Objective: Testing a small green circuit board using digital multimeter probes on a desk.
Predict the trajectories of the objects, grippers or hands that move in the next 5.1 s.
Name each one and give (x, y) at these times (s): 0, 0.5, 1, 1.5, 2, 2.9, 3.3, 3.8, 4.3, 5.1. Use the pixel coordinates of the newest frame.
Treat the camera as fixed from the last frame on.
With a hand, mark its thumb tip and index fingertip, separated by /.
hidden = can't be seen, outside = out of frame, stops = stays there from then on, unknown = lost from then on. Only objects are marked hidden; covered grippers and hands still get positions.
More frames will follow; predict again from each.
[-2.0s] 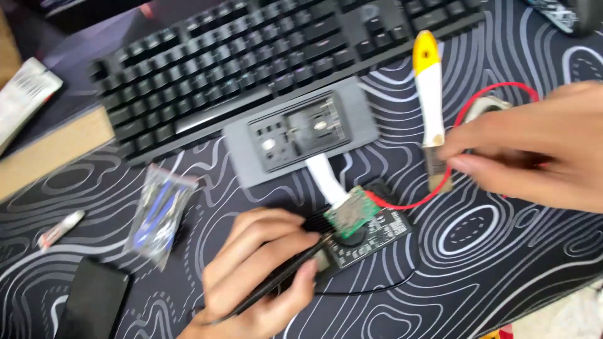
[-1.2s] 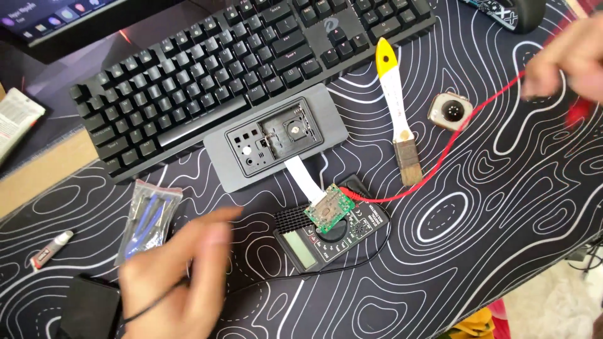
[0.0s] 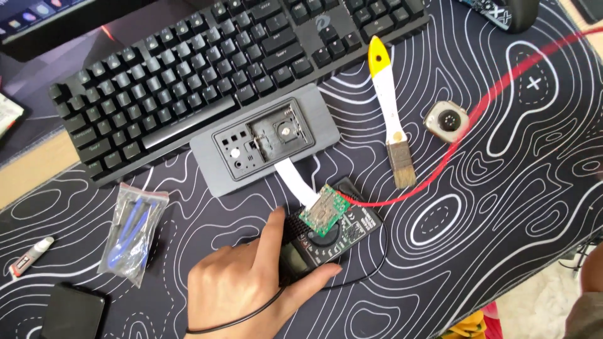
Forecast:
red multimeter probe: (455, 140) (405, 165) (343, 194) (340, 197) stops
black multimeter probe: hidden hidden hidden (218, 264) (226, 266) (262, 264) (255, 268) (254, 264) (252, 277) (249, 275)
small green circuit board: (324, 210) (324, 210) (295, 221) (307, 218) (319, 215) (313, 222) (308, 226) (312, 228) (306, 231) (301, 224)
black digital multimeter: (328, 231) (305, 234) (300, 238) (308, 245) stops
left hand: (336, 266)/(275, 208) (308, 269)/(263, 210) (312, 276)/(261, 205) (238, 249)/(245, 226) (255, 264)/(255, 230) (293, 249)/(299, 230) (293, 247)/(296, 231) (291, 249)/(297, 227) (291, 255)/(293, 234) (279, 254)/(298, 239)

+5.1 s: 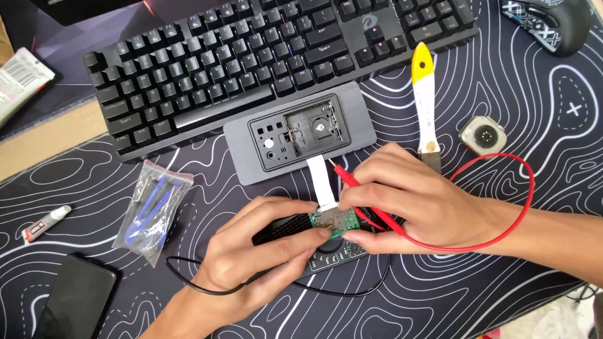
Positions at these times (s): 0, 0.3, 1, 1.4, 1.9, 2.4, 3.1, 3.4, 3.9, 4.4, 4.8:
red multimeter probe: (369, 200) (369, 201) (369, 200) (370, 198) (372, 196) (394, 207) (393, 209) (391, 206) (389, 208) (391, 204) (393, 201)
black multimeter probe: (275, 267) (278, 267) (277, 267) (276, 267) (273, 268) (274, 267) (272, 263) (263, 259) (262, 254) (258, 250) (268, 257)
left hand: (307, 249)/(327, 237) (316, 253)/(330, 240) (315, 252)/(329, 233) (311, 246)/(324, 233) (309, 249)/(321, 234) (311, 246)/(321, 231) (309, 246)/(319, 232) (301, 246)/(311, 226) (303, 245)/(308, 227) (297, 241)/(300, 227) (306, 239)/(309, 226)
right hand: (343, 234)/(344, 208) (343, 235)/(344, 207) (343, 235)/(344, 207) (344, 236)/(345, 207) (349, 236)/(343, 200) (370, 225)/(354, 214) (366, 224)/(350, 213) (365, 224)/(351, 213) (366, 225)/(348, 208) (367, 221)/(352, 202) (368, 215)/(353, 198)

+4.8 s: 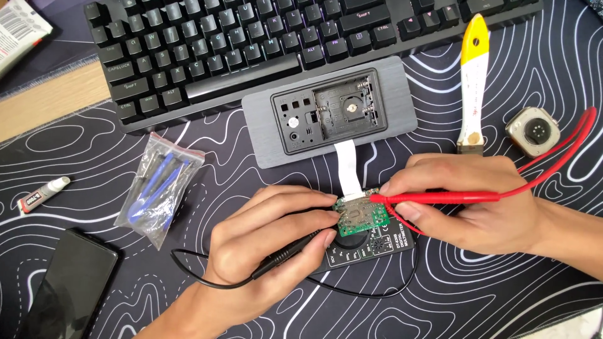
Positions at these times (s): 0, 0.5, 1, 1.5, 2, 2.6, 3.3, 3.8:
red multimeter probe: (432, 198) (453, 193) (451, 204) (450, 205) (451, 210) (428, 213) (422, 214) (423, 212)
black multimeter probe: (287, 251) (284, 245) (273, 246) (266, 269) (268, 272) (295, 253) (298, 257) (297, 259)
small green circuit board: (362, 213) (361, 214) (356, 212) (356, 212) (356, 212) (359, 215) (365, 226) (364, 222)
left hand: (332, 234)/(335, 220) (328, 235)/(333, 221) (318, 234)/(320, 218) (314, 250)/(312, 241) (316, 256)/(314, 240) (343, 243)/(343, 227) (341, 249)/(347, 233) (337, 250)/(343, 233)
right hand: (400, 211)/(384, 191) (429, 200)/(401, 188) (421, 212)/(406, 206) (420, 211)/(408, 210) (419, 217)/(406, 213) (400, 224)/(385, 212) (396, 225)/(378, 214) (392, 223)/(378, 215)

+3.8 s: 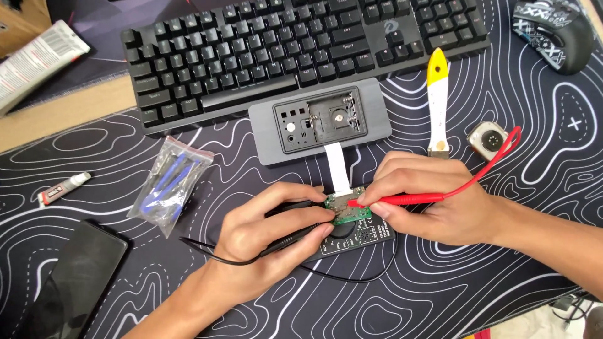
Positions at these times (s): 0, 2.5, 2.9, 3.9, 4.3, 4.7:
red multimeter probe: (396, 200) (365, 213) (372, 220) (394, 201) stops
right hand: (371, 210)/(360, 203) (382, 233)/(370, 225) (371, 229)/(363, 219) (370, 210)/(361, 201) stops

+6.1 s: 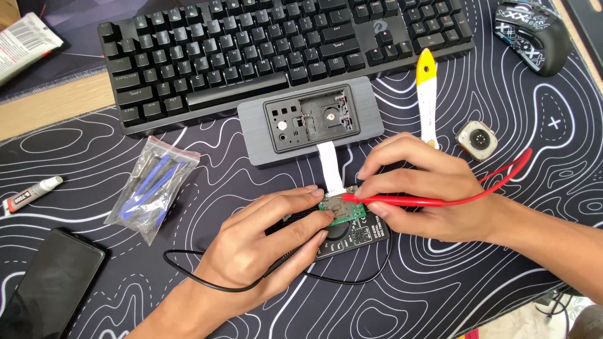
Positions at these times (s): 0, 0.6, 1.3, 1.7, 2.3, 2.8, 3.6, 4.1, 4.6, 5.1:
black multimeter probe: (289, 253) (287, 251) (293, 250) (292, 249) (290, 250) (289, 238) (297, 250) (296, 250) (292, 245) (287, 246)
right hand: (373, 205)/(359, 195) (373, 206)/(358, 197) (375, 206)/(359, 194) (377, 209)/(362, 196) (380, 208)/(366, 202) (382, 206)/(375, 201) (386, 204)/(372, 199) (385, 204)/(369, 198) (379, 203)/(364, 196) (374, 202)/(360, 193)

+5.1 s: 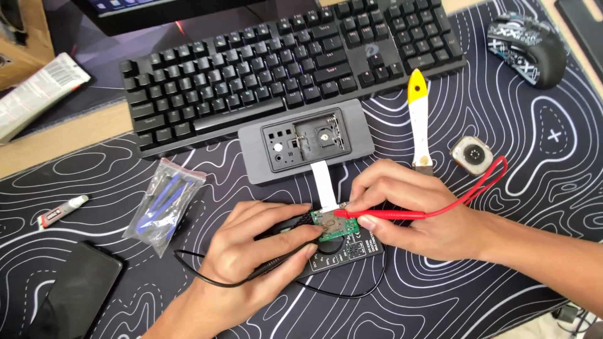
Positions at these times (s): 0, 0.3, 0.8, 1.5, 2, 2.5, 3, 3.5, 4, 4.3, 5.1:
black multimeter probe: (278, 262) (280, 264) (281, 263) (279, 265) (278, 269) (277, 275) (277, 279) (278, 278) (278, 275) (277, 278) (279, 282)

